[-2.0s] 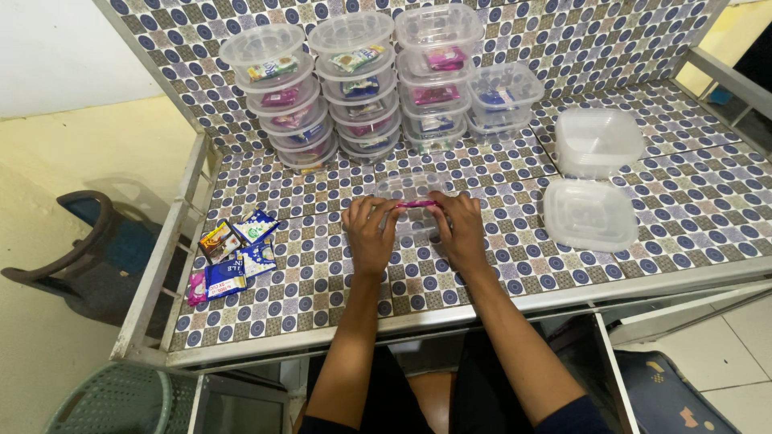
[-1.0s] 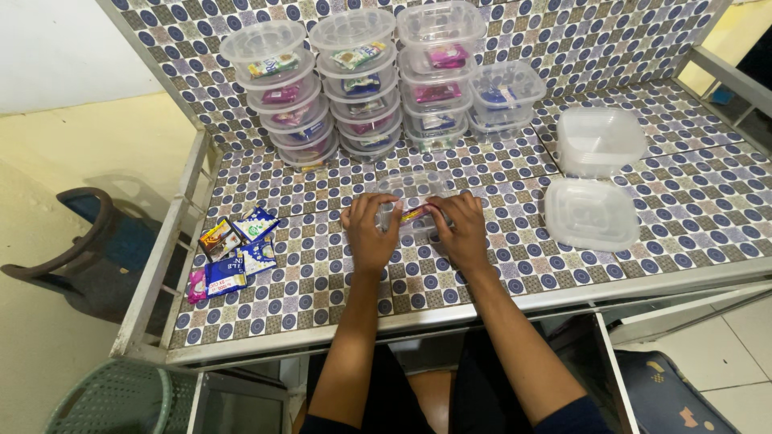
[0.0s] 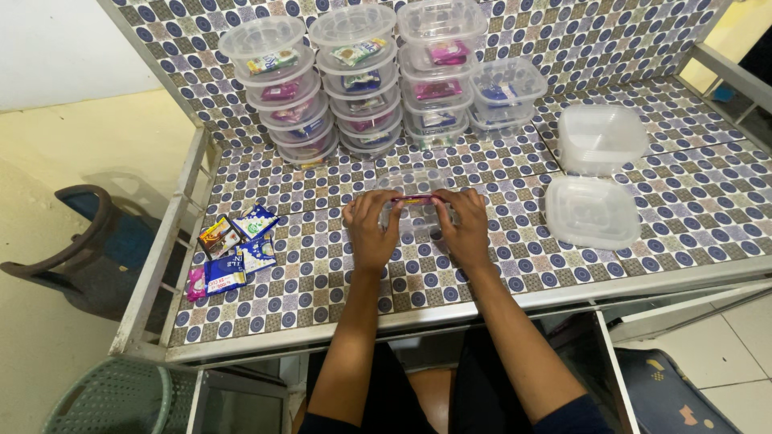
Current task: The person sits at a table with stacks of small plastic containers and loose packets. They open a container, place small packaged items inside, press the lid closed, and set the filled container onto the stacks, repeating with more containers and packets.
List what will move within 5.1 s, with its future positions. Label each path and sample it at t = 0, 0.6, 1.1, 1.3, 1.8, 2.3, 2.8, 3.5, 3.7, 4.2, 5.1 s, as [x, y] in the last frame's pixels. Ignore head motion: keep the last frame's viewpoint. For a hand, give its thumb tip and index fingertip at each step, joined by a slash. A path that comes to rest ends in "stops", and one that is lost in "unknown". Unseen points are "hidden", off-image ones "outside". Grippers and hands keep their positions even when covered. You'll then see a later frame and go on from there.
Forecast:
pink sachet packet: [415, 200] [414, 213] [412, 223] [412, 224] [413, 225] [414, 228] [414, 227] [411, 219] stops
left hand: [403, 203]/[398, 195] [400, 216]/[398, 213] [401, 224]/[397, 222] [402, 226]/[397, 225] [404, 228]/[400, 225] [406, 227]/[398, 227] [408, 211]/[400, 226] [404, 213]/[405, 225] [403, 213]/[404, 220] [404, 214]/[406, 225] [399, 219]/[408, 204]
right hand: [433, 203]/[435, 193] [432, 208]/[430, 203] [432, 211]/[432, 209] [433, 216]/[435, 214] [435, 216]/[439, 218] [428, 213]/[436, 222] [424, 212]/[431, 222] [418, 214]/[430, 224] [422, 211]/[431, 220] [424, 211]/[431, 220] [422, 211]/[425, 210]

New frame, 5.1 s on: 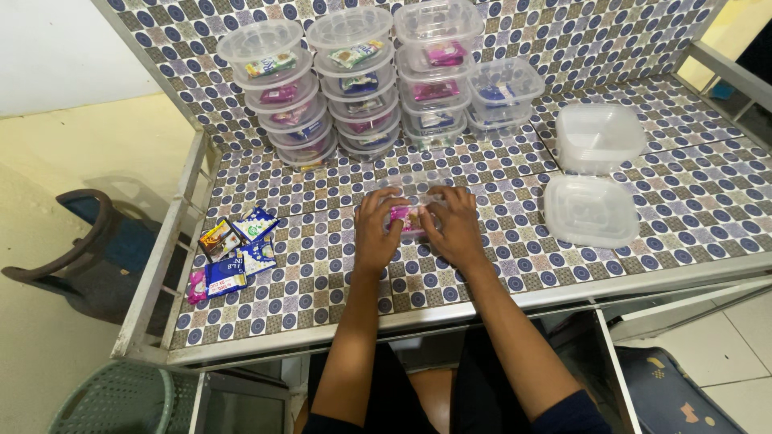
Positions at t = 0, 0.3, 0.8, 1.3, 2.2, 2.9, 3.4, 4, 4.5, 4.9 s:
clear square plastic lid: [591, 210] [591, 210] [591, 210] [586, 206] [598, 203] [603, 201] [607, 192] stops
left hand: [398, 219]/[407, 205] [399, 220]/[401, 194] [396, 215]/[399, 195] [459, 236]/[463, 231] [594, 230]/[545, 187] [591, 239]/[549, 181] [584, 224]/[553, 176] [561, 203]/[552, 181] [554, 200]/[546, 176] [557, 202]/[548, 182]
right hand: [420, 212]/[423, 211] [424, 210]/[428, 203] [457, 200]/[458, 189] [606, 204]/[624, 191] [617, 209]/[646, 201] [637, 203]/[649, 198] [638, 200]/[656, 190] [646, 206]/[664, 189] [635, 208]/[668, 186] [641, 207]/[671, 189]

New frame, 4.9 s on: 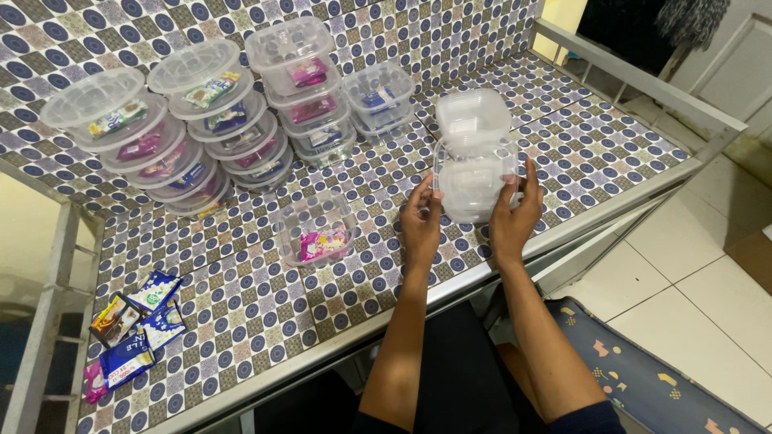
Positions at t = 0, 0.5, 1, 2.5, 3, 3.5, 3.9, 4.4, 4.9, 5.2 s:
clear square plastic lid: [476, 171] [478, 170] [479, 182] [456, 167] [455, 169] [460, 161] [456, 162] [466, 154] [393, 170] [327, 193]
left hand: [442, 192]/[432, 175] [433, 190]/[435, 179] [437, 203]/[428, 168] [449, 199]/[415, 171] [419, 189]/[412, 177] [451, 197]/[417, 165] [439, 200]/[415, 171] [449, 193]/[418, 160] [381, 218]/[344, 178] [313, 242]/[278, 218]
right hand: [510, 181]/[529, 158] [516, 177]/[524, 168] [508, 178]/[513, 173] [471, 182]/[497, 152] [457, 202]/[495, 154] [464, 196]/[500, 155] [461, 198]/[493, 156] [465, 194]/[502, 157] [405, 213]/[437, 168] [346, 236]/[367, 189]

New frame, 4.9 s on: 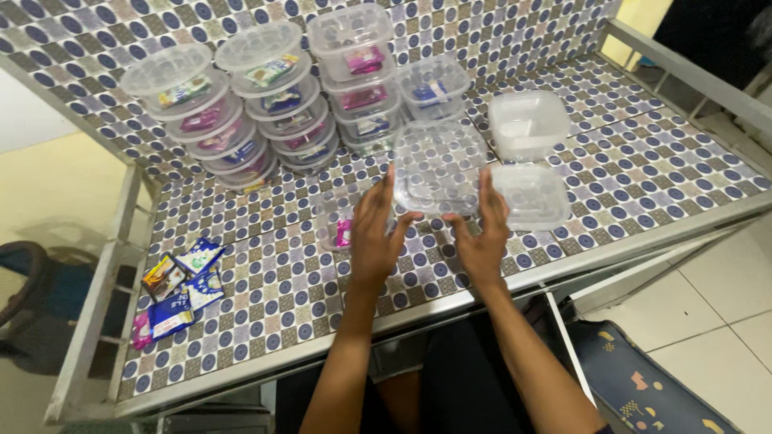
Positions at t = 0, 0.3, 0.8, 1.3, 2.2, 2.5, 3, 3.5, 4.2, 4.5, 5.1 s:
clear square plastic lid: [439, 169] [369, 185] [350, 199] [351, 202] [345, 213] stops
left hand: [421, 216]/[390, 172] [350, 232]/[320, 204] [343, 244]/[309, 219] [341, 241]/[313, 218] [324, 240]/[307, 231] [324, 237]/[309, 229] [333, 238]/[314, 221] stops
right hand: [445, 214]/[486, 172] [383, 229]/[410, 185] [371, 236]/[384, 189] [371, 237]/[384, 192] [363, 242]/[380, 201] [364, 243]/[380, 201] [362, 246]/[376, 205] stops

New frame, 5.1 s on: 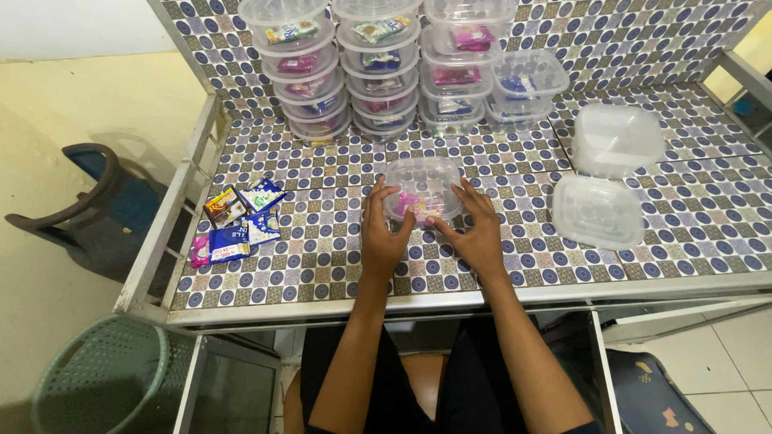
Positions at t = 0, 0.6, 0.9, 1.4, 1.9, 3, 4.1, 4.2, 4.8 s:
left hand: [411, 210]/[395, 189] [412, 210]/[395, 189] [412, 211]/[395, 189] [414, 213]/[396, 190] [415, 212]/[396, 189] [416, 212]/[396, 190] [391, 209]/[385, 195] stops
right hand: [430, 223]/[452, 186] [431, 223]/[454, 187] [431, 224]/[453, 187] [430, 226]/[453, 188] [446, 208]/[455, 185] [450, 206]/[457, 182] stops

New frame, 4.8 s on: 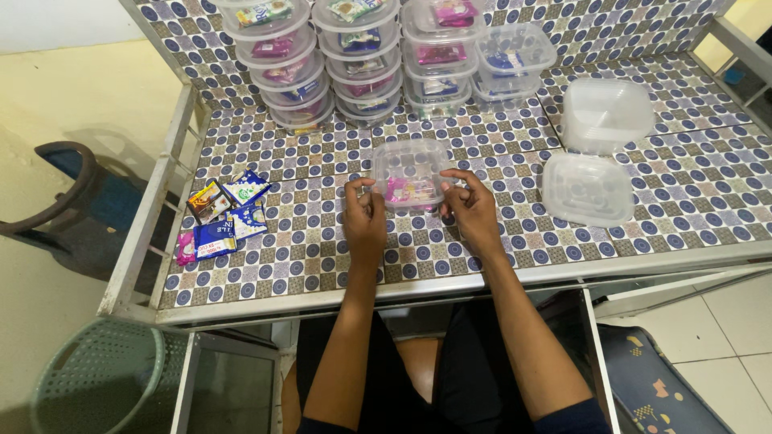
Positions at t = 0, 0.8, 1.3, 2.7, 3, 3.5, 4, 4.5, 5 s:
pink sachet packet: [410, 190] [410, 192] [410, 193] [410, 202] [411, 209] [411, 209] [414, 217] stops
clear square plastic container: [410, 177] [411, 178] [410, 179] [411, 188] [412, 195] [412, 195] [414, 203] stops
clear square plastic lid: [410, 171] [411, 171] [410, 173] [411, 182] [412, 191] [412, 190] [414, 199] stops
right hand: [442, 190]/[439, 176] [439, 194]/[440, 177] [443, 192]/[441, 176] [446, 192]/[450, 168] [451, 193]/[451, 172] [448, 191]/[450, 168] [457, 197]/[452, 170] [450, 190]/[451, 170] [450, 187]/[444, 170]

